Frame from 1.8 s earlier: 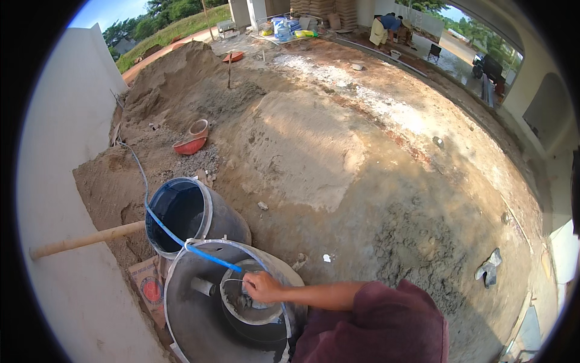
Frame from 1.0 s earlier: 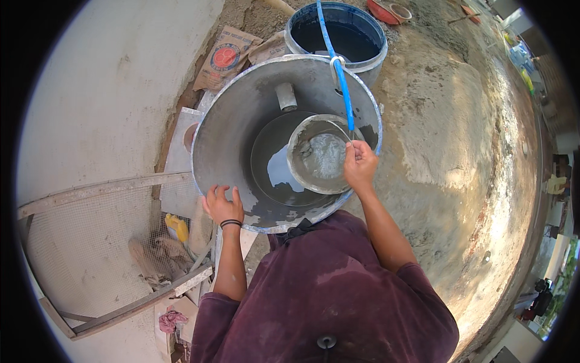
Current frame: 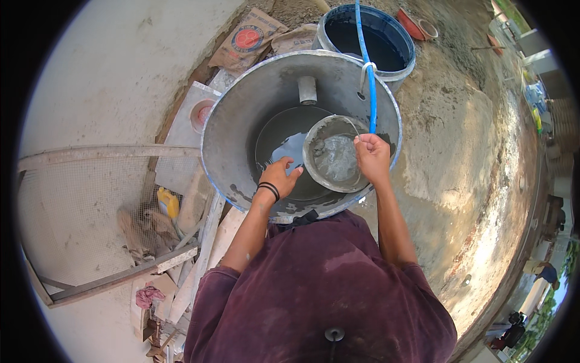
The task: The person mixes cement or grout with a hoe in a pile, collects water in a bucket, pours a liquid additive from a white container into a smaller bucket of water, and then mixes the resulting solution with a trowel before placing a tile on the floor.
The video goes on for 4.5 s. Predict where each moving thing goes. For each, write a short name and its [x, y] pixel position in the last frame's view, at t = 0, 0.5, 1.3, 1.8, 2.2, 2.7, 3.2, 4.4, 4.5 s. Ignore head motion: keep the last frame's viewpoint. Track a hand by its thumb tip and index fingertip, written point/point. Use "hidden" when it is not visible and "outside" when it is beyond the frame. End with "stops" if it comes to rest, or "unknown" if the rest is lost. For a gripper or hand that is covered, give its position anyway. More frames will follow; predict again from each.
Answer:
small cement-stained bucket: [338, 153] [343, 145] [342, 146] [342, 145] [343, 144] [342, 145] [341, 147] [271, 174] [268, 175]
left hand: [298, 170]/[289, 161] [284, 186]/[275, 173] [270, 183]/[261, 181] [270, 182]/[261, 181] [270, 182]/[261, 181] [270, 182]/[261, 181] [268, 182]/[261, 183] [255, 211]/[242, 208] [256, 218]/[243, 215]
right hand: [356, 140]/[356, 142] [360, 132]/[361, 137] [367, 125]/[368, 133] [369, 126]/[370, 133] [368, 125]/[370, 132] [367, 124]/[369, 132] [364, 125]/[366, 133] [293, 101]/[301, 118] [294, 94]/[300, 114]

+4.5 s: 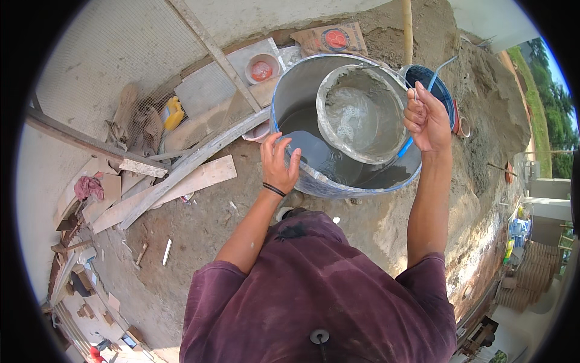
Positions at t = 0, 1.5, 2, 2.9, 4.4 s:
small cement-stained bucket: [362, 113] [169, 167] [119, 237] [92, 286] [112, 284]
left hand: [298, 150]/[290, 140] [242, 304]/[247, 306] [189, 321]/[194, 323] [126, 324]/[130, 324] [112, 301]/[113, 302]
right hand: [421, 83]/[414, 94] [133, 158]/[144, 161] [94, 240]/[97, 240] [82, 292]/[82, 290] [78, 266]/[76, 259]

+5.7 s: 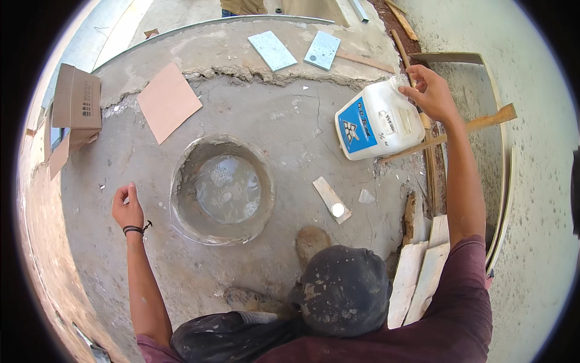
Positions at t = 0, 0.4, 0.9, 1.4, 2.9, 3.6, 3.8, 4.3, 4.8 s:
white additive jug with blue label: [379, 121] [379, 121] [379, 121] [369, 122] [208, 289] [204, 287] [202, 289] [199, 288] [200, 283]
small translucent jug plug: [401, 83] [407, 81] [352, 198] stops
left hand: [131, 184]/[132, 189] [130, 189]/[130, 196] [139, 185]/[137, 190] [120, 207]/[119, 211] [172, 327]/[176, 307] [160, 332]/[166, 312] [157, 332]/[165, 310] [153, 334]/[161, 312] unknown
right hand: [405, 85]/[411, 74] [413, 82]/[417, 73] [356, 203]/[358, 194] [395, 116]/[408, 100] [220, 266]/[209, 248] [225, 252]/[215, 239] stops

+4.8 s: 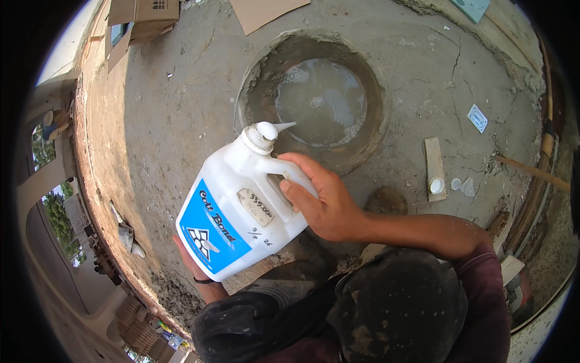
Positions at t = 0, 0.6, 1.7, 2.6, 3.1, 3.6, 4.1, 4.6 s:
right hand: [286, 187]/[282, 164] [286, 187]/[282, 164] [285, 187]/[283, 166] [284, 188]/[281, 165] [279, 190]/[278, 163] [275, 198]/[274, 164] [272, 202]/[272, 167] [271, 205]/[270, 170]

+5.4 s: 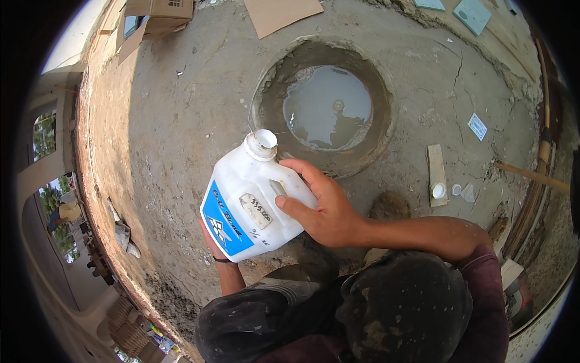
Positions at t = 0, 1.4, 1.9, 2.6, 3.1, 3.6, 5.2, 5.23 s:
white additive jug with blue label: [255, 200] [255, 199] [256, 198] [240, 210] [507, 234] [522, 110] stops
right hand: [281, 201]/[283, 167] [279, 202]/[282, 165] [280, 201]/[279, 166] [267, 222]/[258, 171] unknown

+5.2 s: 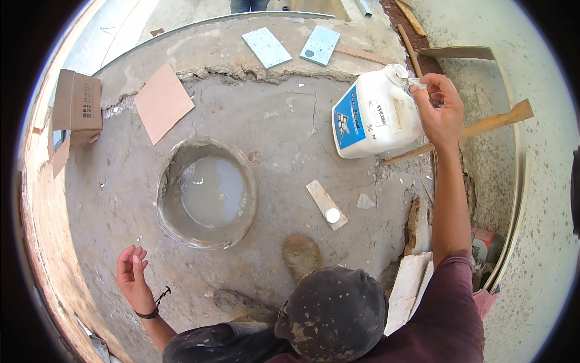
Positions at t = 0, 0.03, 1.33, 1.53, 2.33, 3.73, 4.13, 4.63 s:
small translucent jug plug: [416, 85] [412, 78] [396, 72] [375, 76] [375, 76] hidden hidden hidden
short flat wooden slat: [326, 204] [326, 204] [326, 204] [326, 204] [323, 200] [201, 208] [220, 173] [198, 194]
left hand: [133, 256]/[132, 247] [133, 257]/[133, 247] [142, 243]/[141, 234] [143, 253]/[140, 244] [156, 251]/[151, 243] [188, 223]/[187, 225] stops
right hand: [414, 88]/[423, 82] [412, 84]/[420, 78] [402, 70]/[404, 59] [368, 118]/[379, 105] [333, 216]/[344, 205] [209, 196]/[211, 196] [233, 166]/[235, 165] [205, 184]/[207, 180]

